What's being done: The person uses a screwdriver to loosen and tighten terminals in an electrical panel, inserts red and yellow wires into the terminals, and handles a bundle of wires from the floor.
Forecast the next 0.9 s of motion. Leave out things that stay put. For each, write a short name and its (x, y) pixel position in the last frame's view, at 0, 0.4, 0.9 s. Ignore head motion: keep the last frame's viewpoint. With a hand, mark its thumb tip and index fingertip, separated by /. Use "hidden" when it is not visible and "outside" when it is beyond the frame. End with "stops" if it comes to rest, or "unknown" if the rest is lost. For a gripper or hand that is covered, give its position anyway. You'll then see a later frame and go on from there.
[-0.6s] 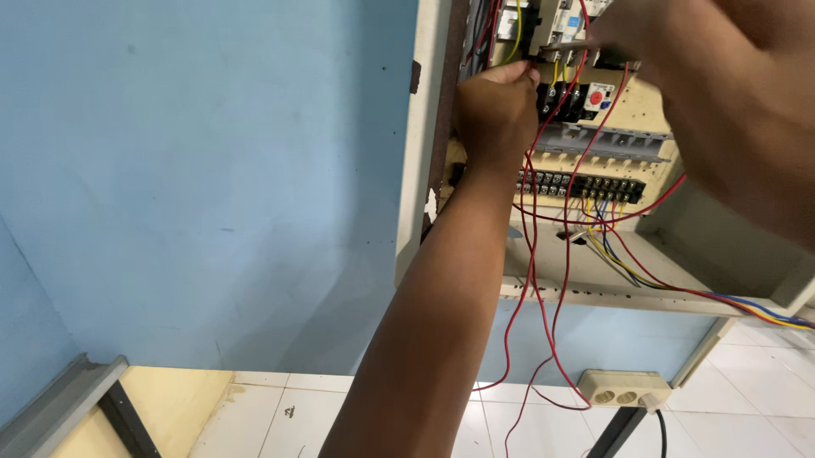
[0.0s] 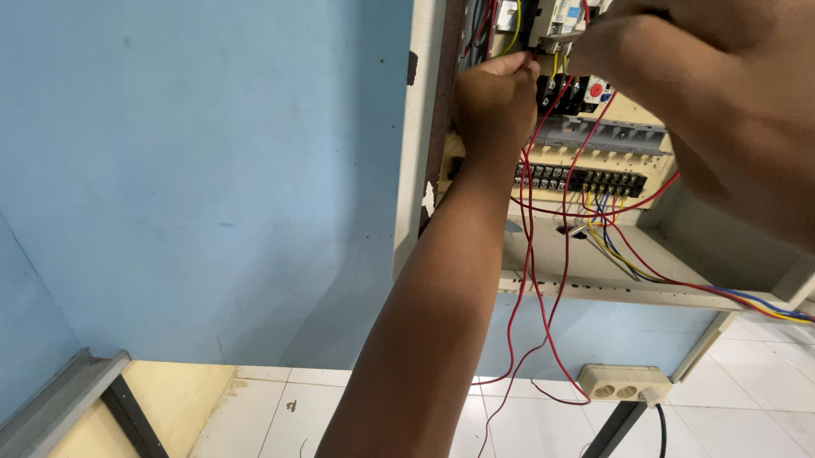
screwdriver: (569, 37) (575, 39) outside
left hand: (534, 64)/(527, 53) (539, 65)/(529, 56) (533, 65)/(502, 61)
right hand: (659, 41)/(587, 15) (683, 36)/(600, 8) (753, 94)/(698, 24)

